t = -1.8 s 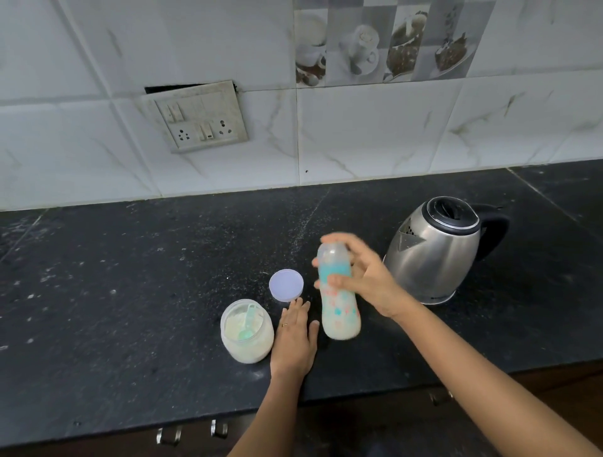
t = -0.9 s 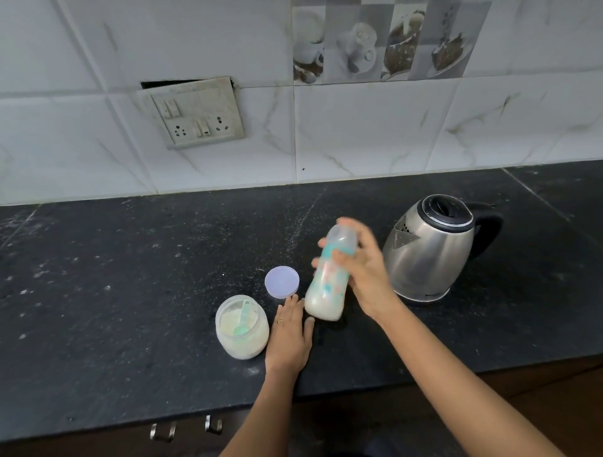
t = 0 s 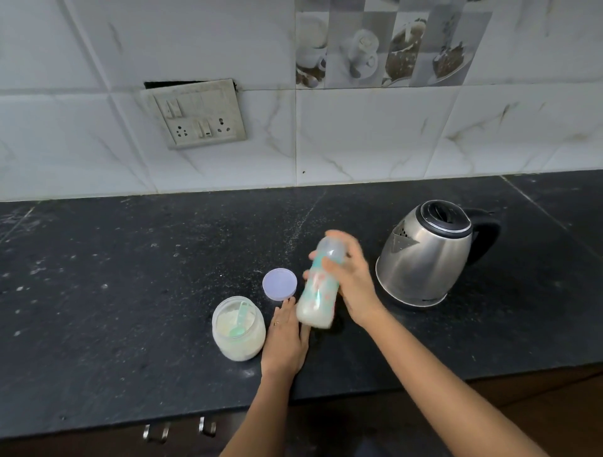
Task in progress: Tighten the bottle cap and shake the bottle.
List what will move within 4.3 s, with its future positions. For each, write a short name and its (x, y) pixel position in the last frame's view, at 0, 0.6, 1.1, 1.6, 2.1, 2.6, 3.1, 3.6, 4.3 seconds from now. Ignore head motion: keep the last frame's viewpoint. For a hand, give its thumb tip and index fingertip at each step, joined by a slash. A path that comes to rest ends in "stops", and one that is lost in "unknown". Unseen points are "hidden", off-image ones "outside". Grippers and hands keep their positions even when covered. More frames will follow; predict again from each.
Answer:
baby bottle with teal ring: (321, 283) (345, 273) (336, 295) (357, 278) (366, 277) (342, 274) (331, 276) (345, 279) (346, 274)
right hand: (318, 261)/(327, 236) (348, 249)/(356, 234) (336, 267)/(335, 249) (355, 244)/(332, 251) (358, 242)/(332, 246) (349, 255)/(339, 259) (340, 261)/(336, 260) (342, 254)/(325, 248) (357, 262)/(332, 254)

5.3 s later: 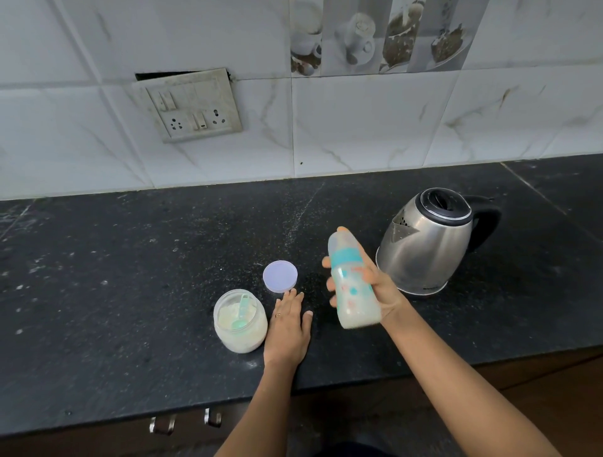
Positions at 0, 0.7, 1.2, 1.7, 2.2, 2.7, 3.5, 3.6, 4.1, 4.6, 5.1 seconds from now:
baby bottle with teal ring: (352, 281) (349, 270) (345, 268) (352, 255) (347, 259) (347, 254) (334, 283) (341, 269) (344, 288) (330, 296) (340, 260)
right hand: (344, 265)/(330, 237) (346, 252)/(321, 244) (344, 243)/(326, 241) (351, 231)/(338, 221) (351, 236)/(324, 232) (357, 231)/(346, 223) (333, 258)/(332, 242) (347, 244)/(342, 240) (345, 261)/(342, 243) (323, 272)/(316, 240) (352, 221)/(335, 229)

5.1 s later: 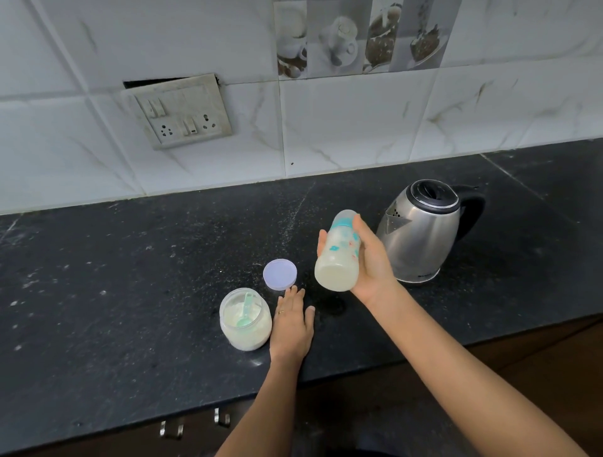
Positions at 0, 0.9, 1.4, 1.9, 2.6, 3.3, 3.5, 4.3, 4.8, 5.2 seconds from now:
baby bottle with teal ring: (340, 252) (347, 239) (346, 254) (343, 259) (341, 238) (326, 276) (336, 245) (343, 248) (336, 261) (345, 270)
right hand: (349, 214)/(333, 223) (349, 220)/(336, 202) (343, 230)/(334, 209) (334, 238)/(329, 208) (336, 217)/(345, 201) (311, 260)/(306, 218) (337, 216)/(336, 209) (354, 230)/(348, 235) (345, 235)/(322, 244) (339, 232)/(319, 236)

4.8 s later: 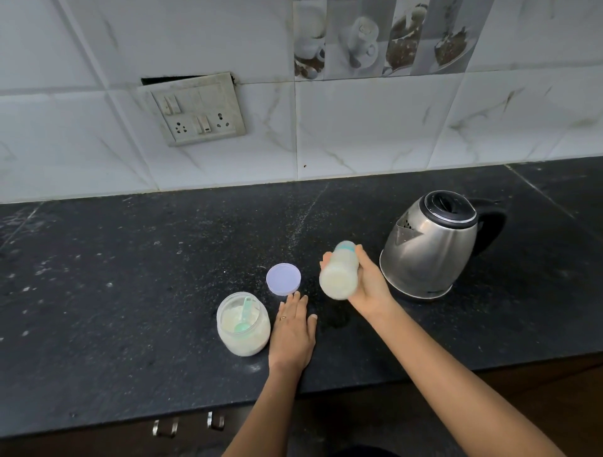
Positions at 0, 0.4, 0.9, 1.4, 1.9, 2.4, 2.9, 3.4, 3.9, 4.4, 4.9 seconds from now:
baby bottle with teal ring: (340, 271) (348, 281) (352, 271) (352, 268) (349, 265) (337, 292) (339, 283) (337, 273) (338, 277) stops
right hand: (351, 244)/(326, 252) (344, 242)/(324, 243) (355, 236)/(346, 233) (364, 246)/(360, 240) (356, 242)/(359, 231) (335, 264)/(331, 238) (343, 257)/(343, 238) (343, 254)/(351, 240) (322, 267)/(339, 249) (342, 286)/(322, 255) (335, 282)/(330, 252)

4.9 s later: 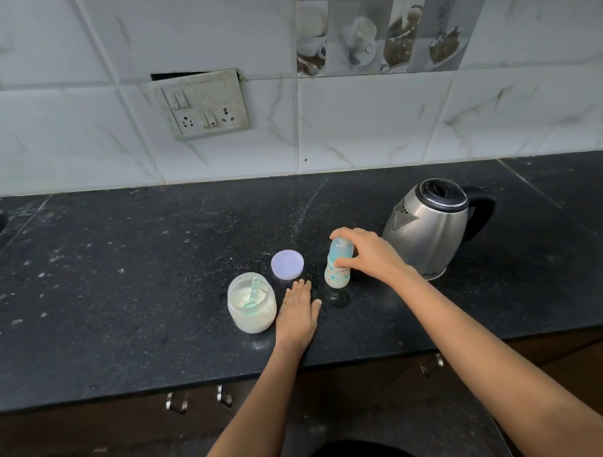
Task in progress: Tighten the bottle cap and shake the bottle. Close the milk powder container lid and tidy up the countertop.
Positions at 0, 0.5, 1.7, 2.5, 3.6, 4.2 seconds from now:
round lavender lid: (287, 265) (287, 265) (250, 276) (244, 285) (246, 282) (252, 261)
clear milk powder jar: (252, 302) (252, 302) (253, 297) hidden (247, 304) (255, 279)
left hand: (316, 296)/(307, 277) (285, 308)/(261, 289) (273, 308)/(240, 275) (273, 307)/(243, 280) (271, 303)/(243, 273) (269, 294)/(238, 273)
right hand: (337, 263)/(332, 236) (304, 254)/(299, 228) (253, 298)/(221, 260) (213, 308)/(248, 283) (234, 296)/(252, 261) (330, 281)/(339, 259)

